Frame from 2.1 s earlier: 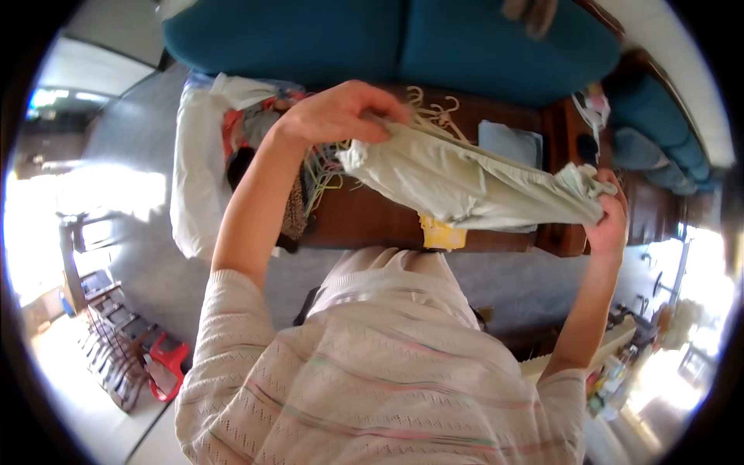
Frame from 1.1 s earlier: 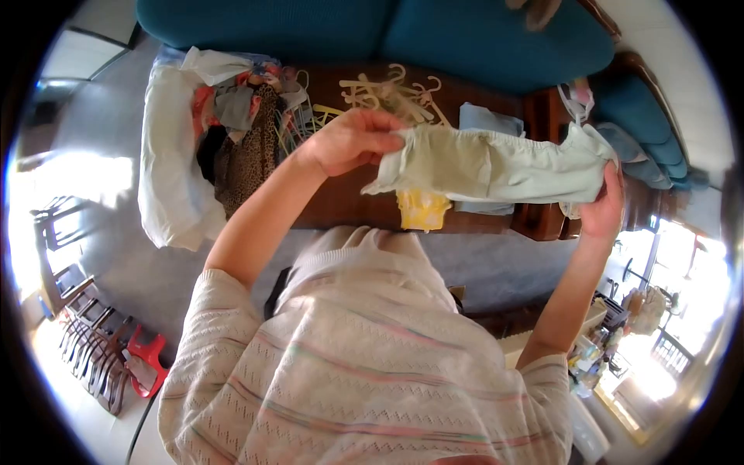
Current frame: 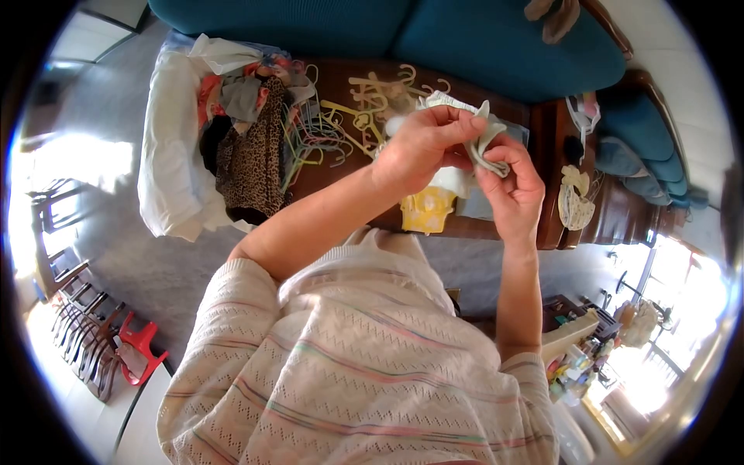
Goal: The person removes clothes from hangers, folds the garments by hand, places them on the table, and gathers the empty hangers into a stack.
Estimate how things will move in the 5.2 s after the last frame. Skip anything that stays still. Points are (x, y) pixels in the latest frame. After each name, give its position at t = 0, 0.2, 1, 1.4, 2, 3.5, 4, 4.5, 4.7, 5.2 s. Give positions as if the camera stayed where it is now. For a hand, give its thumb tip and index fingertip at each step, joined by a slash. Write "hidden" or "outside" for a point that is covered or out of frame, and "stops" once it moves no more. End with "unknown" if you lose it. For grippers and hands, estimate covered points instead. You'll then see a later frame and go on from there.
pale green baby garment: (465, 145) (464, 160) (446, 131) (438, 115) (412, 109) (466, 134) (476, 147) (456, 144) (437, 127) (429, 114)
left hand: (474, 121)/(479, 124) (471, 132)/(475, 126) (405, 98)/(404, 89) (391, 75)/(392, 63) (480, 20)/(477, 20) (431, 137)/(436, 126) (429, 124)/(440, 117) (413, 85)/(409, 85) (401, 51)/(405, 50) (391, 14)/(400, 13)
right hand: (479, 169)/(487, 155) (493, 168)/(496, 143) (515, 126)/(516, 129) (500, 96)/(502, 96) (497, 34)/(495, 34) (568, 98)/(552, 84) (581, 109)/(566, 94) (570, 129)/(552, 131) (531, 144)/(532, 139) (520, 183)/(520, 159)

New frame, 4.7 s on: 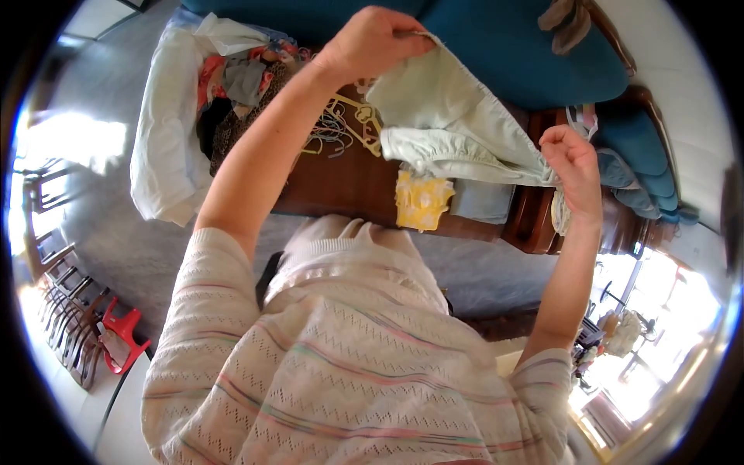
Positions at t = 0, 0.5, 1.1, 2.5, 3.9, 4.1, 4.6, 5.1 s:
pale green baby garment: (453, 122) (447, 108) (464, 107) (464, 138) (446, 192) (441, 169) (445, 156) (439, 137)
left hand: (425, 45)/(427, 44) (422, 7)/(430, 8) (441, 41)/(436, 40) (521, 97)/(529, 84) (395, 83)/(414, 84) (432, 139)/(452, 146) (471, 128)/(496, 126) (468, 79)/(489, 69)
right hand: (542, 146)/(542, 142) (527, 183)/(528, 160) (548, 111)/(535, 110) (533, 109)/(528, 100) (523, 253)/(511, 230) (505, 157)/(491, 118) (477, 154)/(467, 135) (488, 150)/(479, 147)

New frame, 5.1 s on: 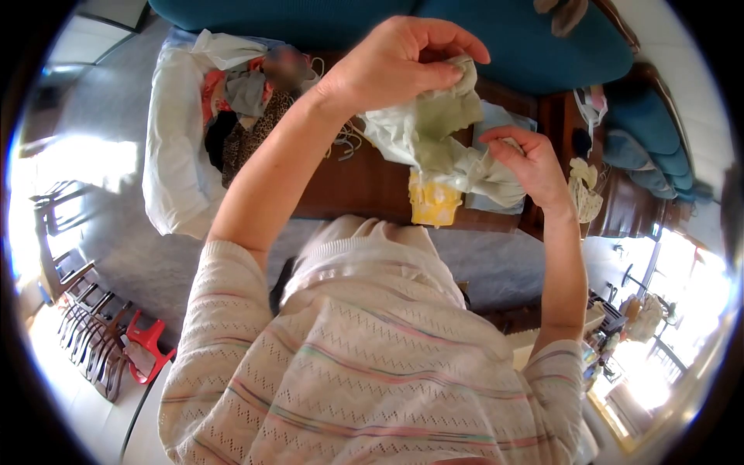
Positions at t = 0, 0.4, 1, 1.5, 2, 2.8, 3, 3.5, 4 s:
pale green baby garment: (439, 137) (433, 149) (520, 169) (517, 166) (488, 130) (466, 129) (453, 135) (459, 147) (464, 150)
left hand: (462, 76)/(482, 63) (437, 40)/(451, 32) (453, 163)/(475, 134) (454, 143)/(463, 131) (456, 62)/(463, 60) (465, 81)/(476, 77) (478, 98)/(485, 91) (483, 110)/(492, 91) (477, 124)/(477, 109)
right hand: (492, 146)/(483, 143) (503, 168)/(494, 158) (580, 127)/(562, 117) (585, 135)/(567, 125) (569, 116)/(561, 104) (527, 103)/(524, 97) (497, 104)/(498, 98) (493, 108)/(485, 103) (497, 121)/(481, 120)

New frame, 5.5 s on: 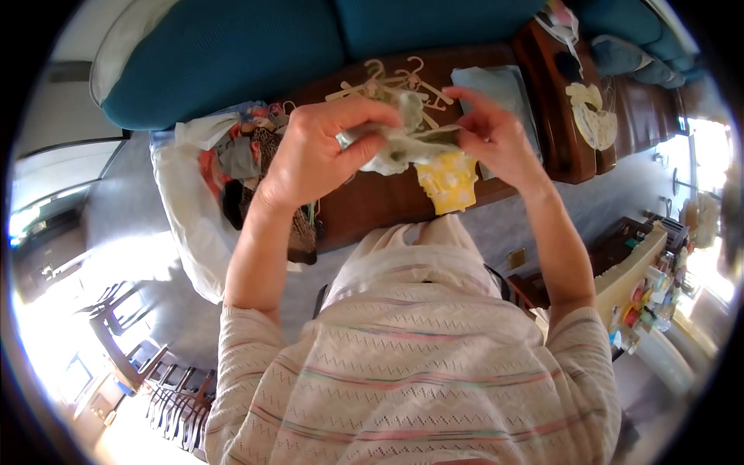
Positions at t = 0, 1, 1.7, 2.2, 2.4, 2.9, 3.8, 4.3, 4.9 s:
pale green baby garment: (405, 142) (406, 98) (450, 229) (501, 243) (534, 277) (461, 311) (428, 289) (418, 303) (454, 287)
left hand: (374, 136)/(390, 123) (339, 86)/(361, 47) (417, 216)/(477, 152) (494, 236)/(504, 215) (519, 281)/(535, 261) (542, 388)/(558, 359) (334, 333)/(318, 311) (304, 354)/(298, 337) (439, 333)/(449, 290)
right hand: (466, 135)/(446, 106) (469, 86)/(454, 62) (432, 206)/(414, 195) (554, 212)/(536, 200) (518, 185)/(507, 183) (485, 229)/(473, 211) (516, 261)/(514, 253) (530, 279)/(526, 263) (534, 278)/(520, 263)

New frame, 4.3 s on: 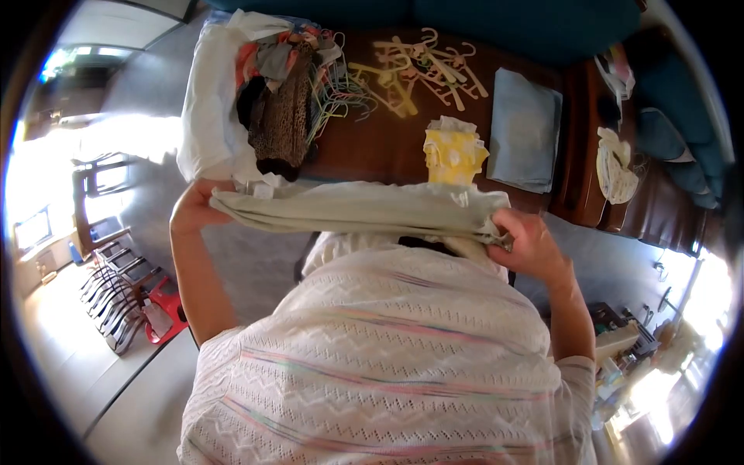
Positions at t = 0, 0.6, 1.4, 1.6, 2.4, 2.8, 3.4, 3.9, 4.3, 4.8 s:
pale green baby garment: (363, 209) (408, 214) (424, 137) (405, 99) (388, 149) (404, 154) (386, 171) (378, 166) (358, 122) (392, 170)
left hand: (229, 219)/(232, 199) (369, 244)/(401, 205) (393, 101)/(415, 106) (376, 77)/(390, 92) (353, 139)/(372, 143) (359, 166)/(376, 167) (342, 189)/(326, 155) (343, 204)/(358, 179) (307, 121)/(315, 111) (314, 139)/(357, 148)
right hand: (496, 250)/(496, 230) (500, 255)/(490, 232) (495, 99)/(444, 103) (468, 95)/(446, 95) (415, 220)/(400, 186) (457, 190)/(441, 163) (448, 183)/(448, 151) (448, 197)/(429, 175) (449, 111)/(432, 103) (491, 140)/(459, 144)

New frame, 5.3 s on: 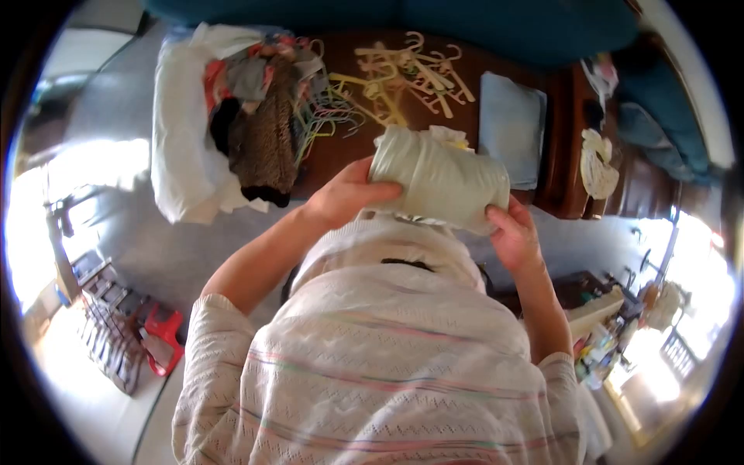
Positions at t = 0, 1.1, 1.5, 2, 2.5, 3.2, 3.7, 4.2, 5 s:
pale green baby garment: (439, 180) (466, 205) (450, 166) (444, 163) (485, 173) (616, 226) (604, 241) (623, 223) (592, 178)
folded clothes stack with yellow dotted top: (451, 139) (451, 139) (451, 139) (469, 157) (493, 179) (599, 224) (589, 236) (607, 219) (578, 199)
bunch of cream baby bibs: (598, 164) (598, 164) (598, 164) (598, 164) (598, 164) (598, 164) (601, 161) (627, 160) (612, 170)
left hand: (398, 190)/(412, 167) (471, 183)/(466, 174) (453, 150)/(457, 124) (442, 151)/(430, 147) (471, 156)/(471, 156) (592, 189)/(600, 179) (592, 180)/(601, 179) (624, 155)/(627, 152) (601, 190)/(614, 188)
right hand: (494, 207)/(481, 187) (476, 212)/(470, 198) (461, 171)/(459, 171) (459, 165)/(459, 163) (509, 173)/(490, 166) (622, 239)/(616, 230) (609, 253)/(604, 244) (624, 237)/(623, 226) (601, 196)/(598, 187)

